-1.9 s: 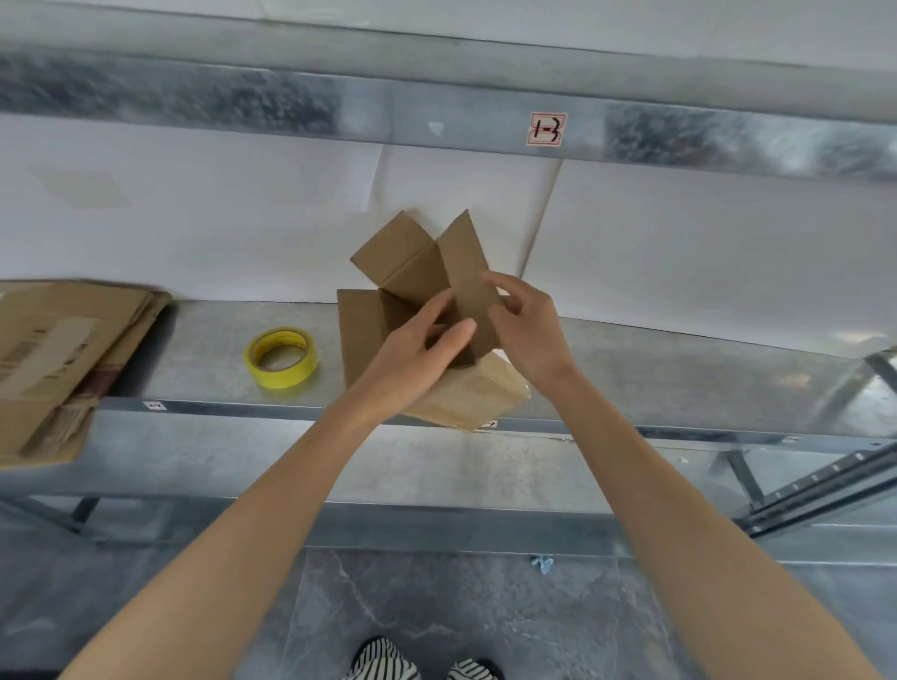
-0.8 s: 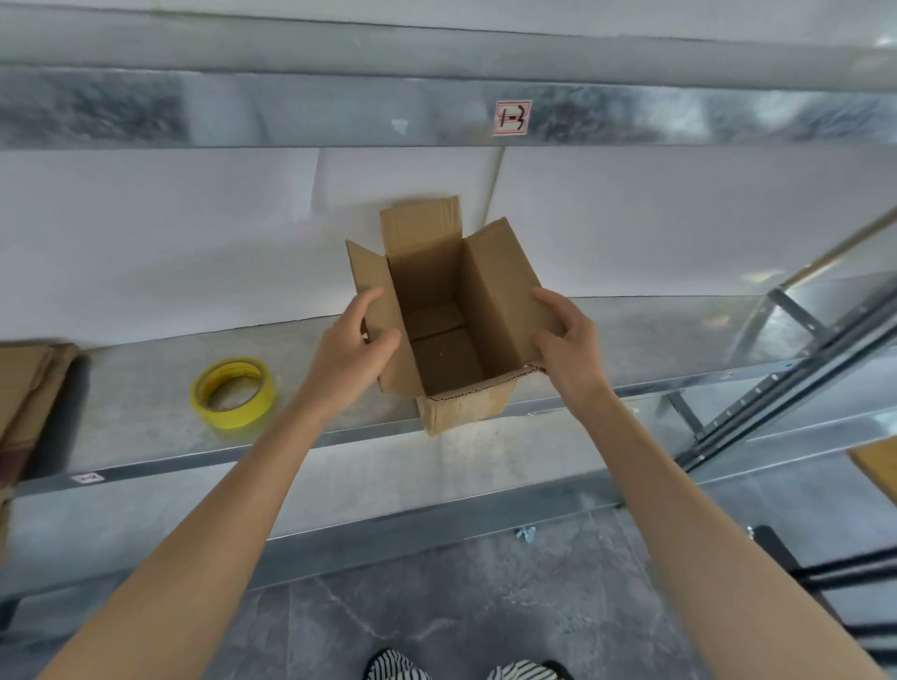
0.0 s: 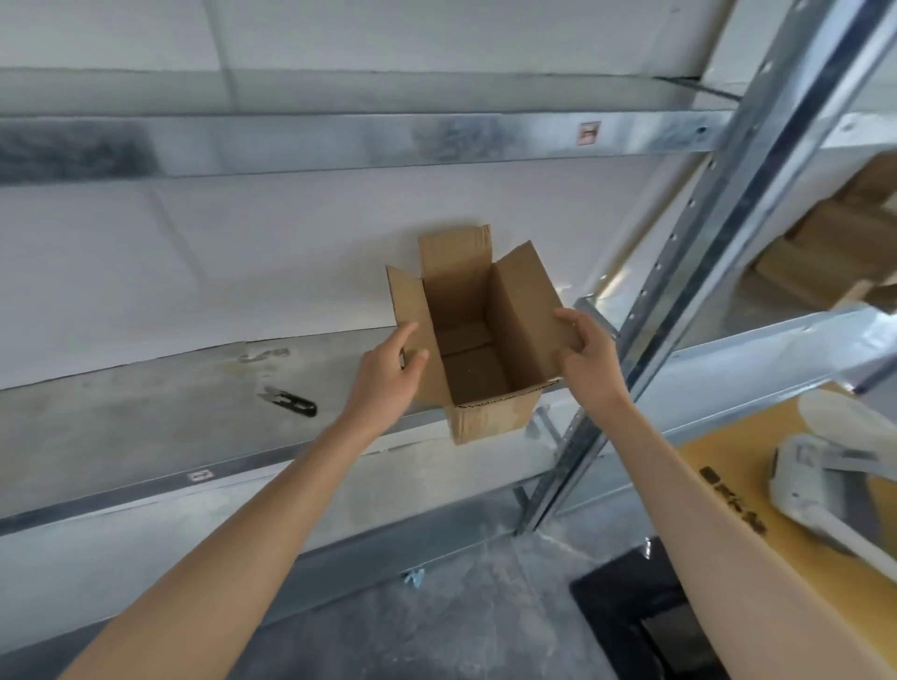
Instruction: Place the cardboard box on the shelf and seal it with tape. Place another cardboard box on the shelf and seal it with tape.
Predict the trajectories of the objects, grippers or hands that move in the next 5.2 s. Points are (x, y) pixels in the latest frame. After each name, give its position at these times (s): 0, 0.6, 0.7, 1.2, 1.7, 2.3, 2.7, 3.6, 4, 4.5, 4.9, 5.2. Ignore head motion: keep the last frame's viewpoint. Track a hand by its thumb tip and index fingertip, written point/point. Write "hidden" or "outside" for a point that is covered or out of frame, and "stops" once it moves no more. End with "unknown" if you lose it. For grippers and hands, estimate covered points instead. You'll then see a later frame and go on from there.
small plain cardboard box: (476, 341) (555, 339) (555, 336) (564, 328) (567, 321) stops
left hand: (424, 346)/(416, 315) (536, 315)/(527, 304) (542, 311)/(532, 299) (548, 304)/(529, 284) (237, 342)/(230, 320) outside outside outside outside outside outside outside
right hand: (563, 350)/(556, 311) (665, 334)/(654, 299) (668, 325)/(652, 293) (661, 295)/(649, 265) (375, 283)/(385, 248) outside outside outside outside outside outside outside

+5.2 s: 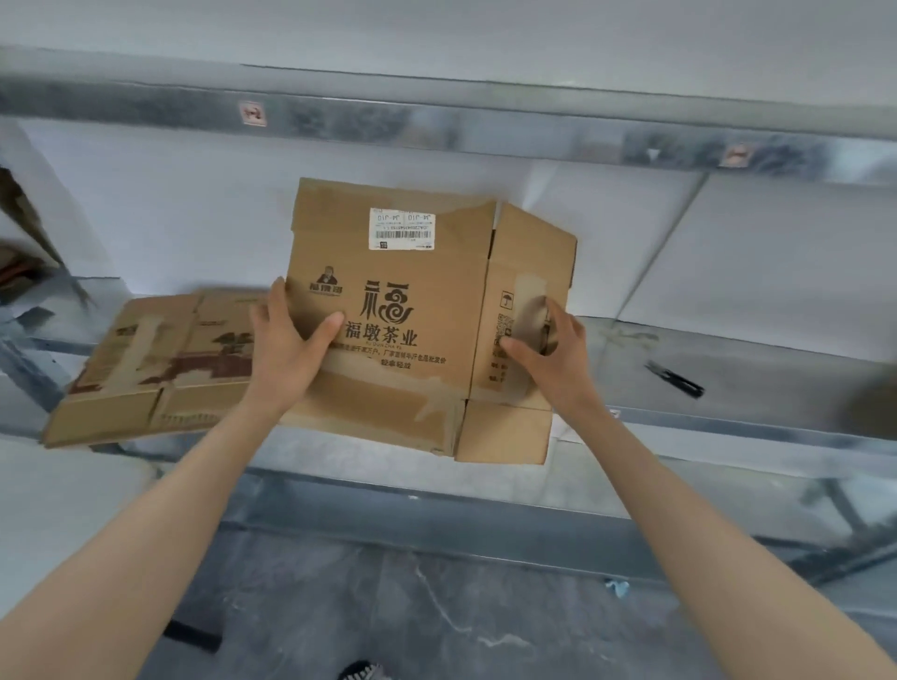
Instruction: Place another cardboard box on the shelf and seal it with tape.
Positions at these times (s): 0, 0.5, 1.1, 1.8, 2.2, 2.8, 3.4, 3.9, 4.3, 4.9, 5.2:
printed cardboard box with white labels: (428, 322) (513, 311) (520, 317) (542, 309) (547, 314) (566, 310) (569, 314) (570, 320) (575, 321) (580, 318) (582, 317)
yellow tape roll: (428, 346) (428, 346) (428, 346) (428, 346) (428, 346) (428, 346) (428, 346) (428, 346) (428, 346) (427, 350) (434, 320)
left hand: (341, 314)/(282, 276) (460, 301)/(411, 259) (518, 325)/(473, 292) (538, 255)/(525, 255) (526, 254)/(514, 264) (548, 240)/(537, 250) (551, 258)/(517, 193) (546, 256)/(541, 244) (538, 251)/(540, 250) (424, 364)/(428, 367) (439, 333)/(438, 336)
right hand: (500, 337)/(543, 294) (591, 315)/(656, 271) (616, 340)/(665, 264) (674, 277)/(681, 245) (675, 263)/(671, 268) (688, 267)/(681, 279) (677, 279)/(702, 247) (669, 275)/(653, 253) (573, 258)/(566, 257) stops

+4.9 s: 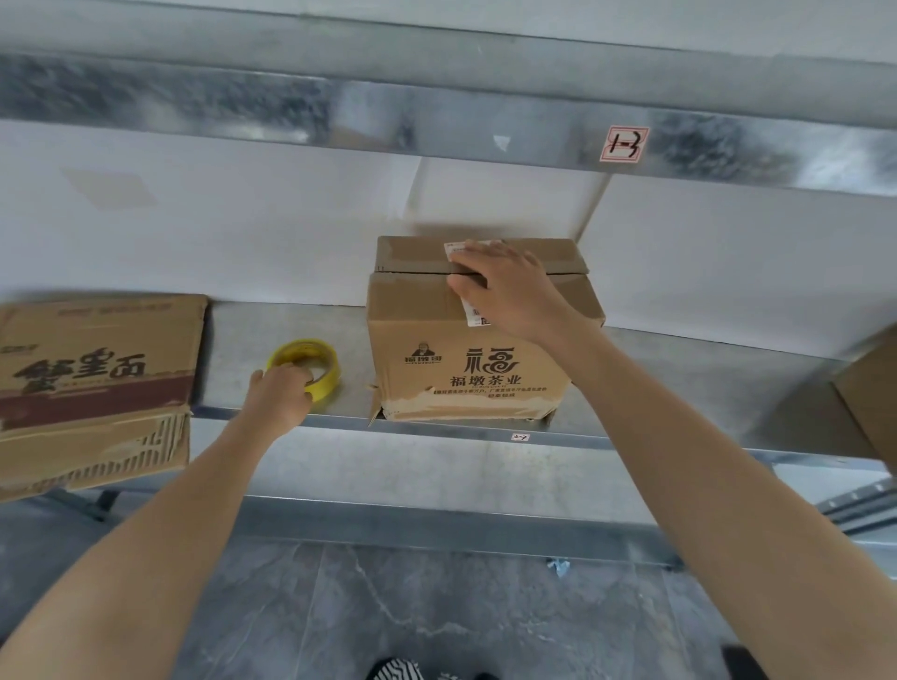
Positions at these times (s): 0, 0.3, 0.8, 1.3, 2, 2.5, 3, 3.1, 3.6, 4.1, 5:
yellow tape roll: (304, 370) (300, 340) (400, 236) (471, 256) (485, 258) (456, 236) (454, 238) (455, 237) (471, 229) (499, 236) (499, 231)
left hand: (298, 389)/(305, 391) (304, 358)/(307, 359) (392, 242)/(397, 222) (466, 248)/(474, 233) (462, 269)/(442, 280) (464, 224)/(421, 241) (450, 210)/(400, 252) (452, 207)/(398, 251) (458, 163)/(412, 209) (487, 177)/(457, 212) (495, 184)/(451, 218)
right hand: (451, 273)/(448, 261) (451, 273)/(449, 263) (471, 268)/(458, 230) (489, 234)/(486, 243) (576, 243)/(574, 249) (586, 257)/(576, 249) (589, 248)/(582, 251) (588, 245)/(586, 254) (593, 249)/(584, 252) (627, 260)/(618, 255) (569, 293)/(559, 299)

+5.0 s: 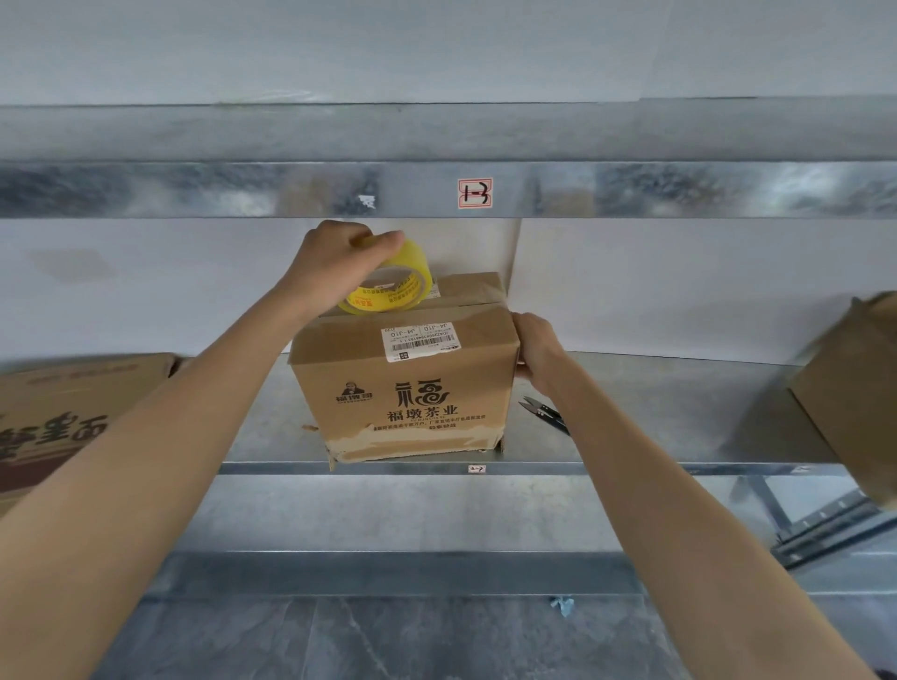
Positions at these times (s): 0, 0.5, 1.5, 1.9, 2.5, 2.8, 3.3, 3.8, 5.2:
yellow tape roll: (387, 276) (392, 274) (290, 279) (295, 278) (300, 280) (242, 311) (275, 365) (279, 372) (320, 459)
left hand: (399, 233)/(361, 266) (382, 229)/(374, 256) (313, 232)/(273, 267) (318, 232)/(277, 265) (291, 225)/(277, 274) (264, 258)/(218, 294) (296, 325)/(265, 356) (288, 328)/(260, 368) (337, 432)/(338, 439)
right hand: (501, 323)/(493, 330) (436, 307)/(440, 275) (388, 333)/(406, 285) (370, 365)/(384, 276) (360, 371)/(376, 283) (362, 361)/(378, 283) (366, 360)/(383, 283) (429, 357)/(452, 290) (375, 412)/(404, 341)

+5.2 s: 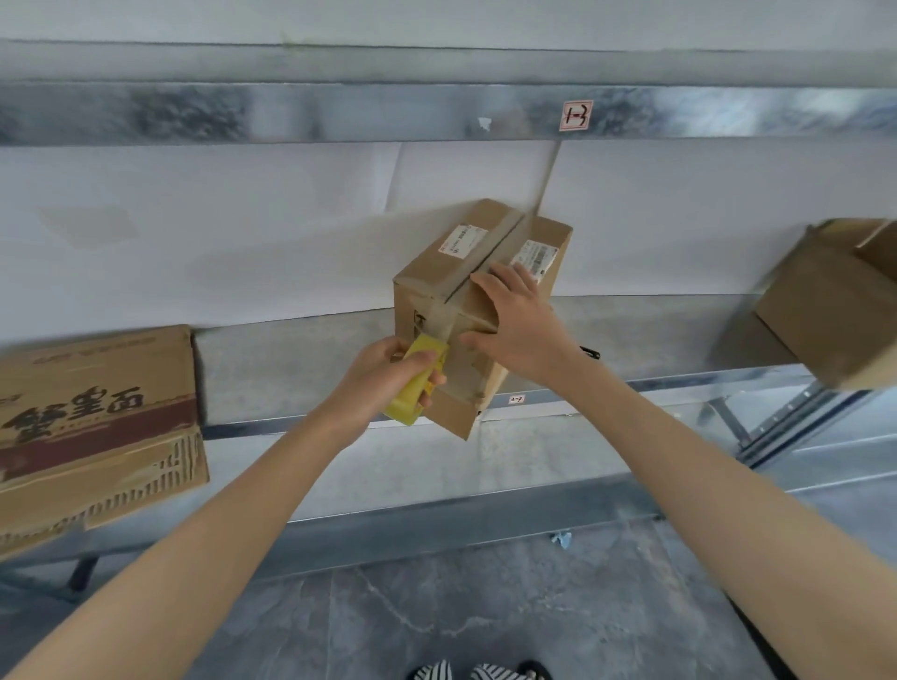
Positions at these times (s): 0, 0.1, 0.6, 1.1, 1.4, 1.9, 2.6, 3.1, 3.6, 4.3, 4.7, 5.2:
printed cardboard box with white labels: (474, 311) (470, 313) (488, 309) (489, 304) (493, 304) (445, 311) stops
yellow tape roll: (416, 379) (425, 389) (503, 391) (525, 413) (535, 397) (547, 409) (544, 414) (534, 412) (493, 410) (466, 448) stops
black thread snips: (590, 353) (590, 353) (590, 353) (590, 353) (590, 353) (590, 353) (583, 344) (594, 292) (519, 280) (475, 306) (499, 327) (510, 391)
left hand: (431, 352)/(430, 360) (445, 361)/(435, 363) (529, 357)/(516, 339) (540, 358)/(532, 364) (542, 347)/(539, 353) (549, 364)/(547, 367) (540, 377)/(544, 376) (536, 372)/(538, 368) (491, 375)/(496, 369) (463, 409)/(463, 396) (465, 410)/(451, 385) (467, 410)/(462, 385)
right hand: (458, 334)/(474, 271) (467, 341)/(474, 275) (515, 323)/(503, 265) (524, 328)/(511, 257) (533, 323)/(521, 254) (582, 349)/(580, 301) (589, 350)/(593, 358) (602, 311)/(592, 313) (526, 293)/(525, 294) (489, 311)/(491, 308) (510, 333)/(499, 333) (504, 391)/(500, 400)

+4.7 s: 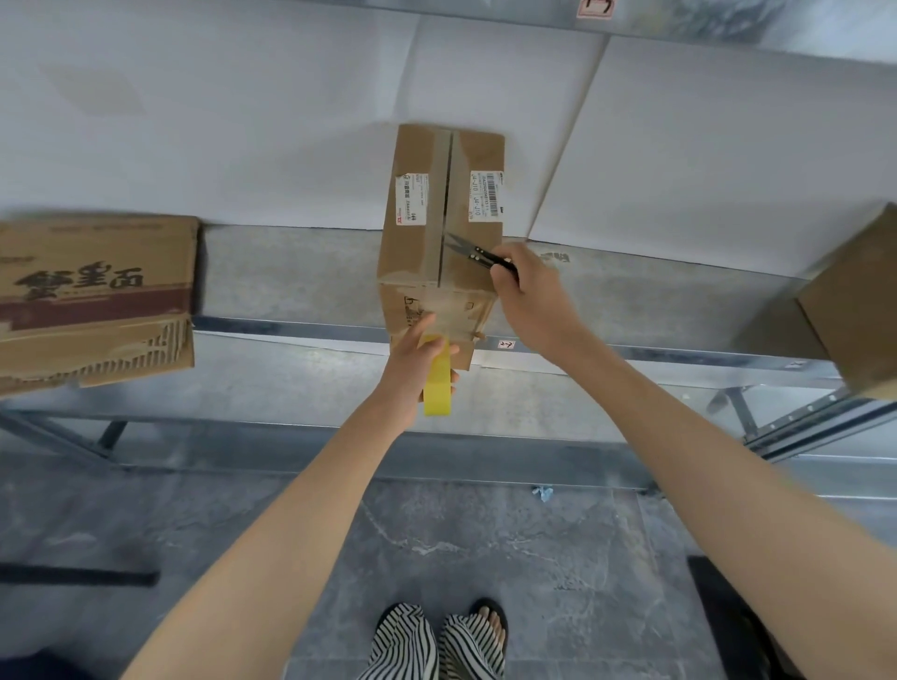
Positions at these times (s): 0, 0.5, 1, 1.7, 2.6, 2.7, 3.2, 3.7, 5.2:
printed cardboard box with white labels: (442, 245) (442, 245) (442, 245) (442, 245) (442, 245) (442, 245) (442, 245) (443, 236) (439, 266)
yellow tape roll: (437, 377) (432, 373) (429, 371) (431, 364) (433, 357) (434, 356) (436, 357) (416, 373) (314, 356)
black thread snips: (482, 257) (485, 328) (482, 327) (478, 321) (531, 303) (529, 303) (547, 308) (547, 308) hidden
left hand: (440, 341)/(433, 315) (441, 341)/(441, 315) (436, 340)/(439, 319) (442, 325)/(438, 329) (439, 325)/(439, 326) (439, 325)/(440, 326) (443, 323)/(442, 324) (424, 335)/(424, 336) (327, 340)/(295, 369)
right hand: (496, 266)/(486, 265) (482, 328)/(477, 337) (477, 327)/(475, 336) (468, 320)/(465, 332) (533, 305)/(535, 297) (531, 305)/(536, 295) (438, 259)/(443, 229) (463, 308)/(437, 245) (487, 303)/(494, 310)

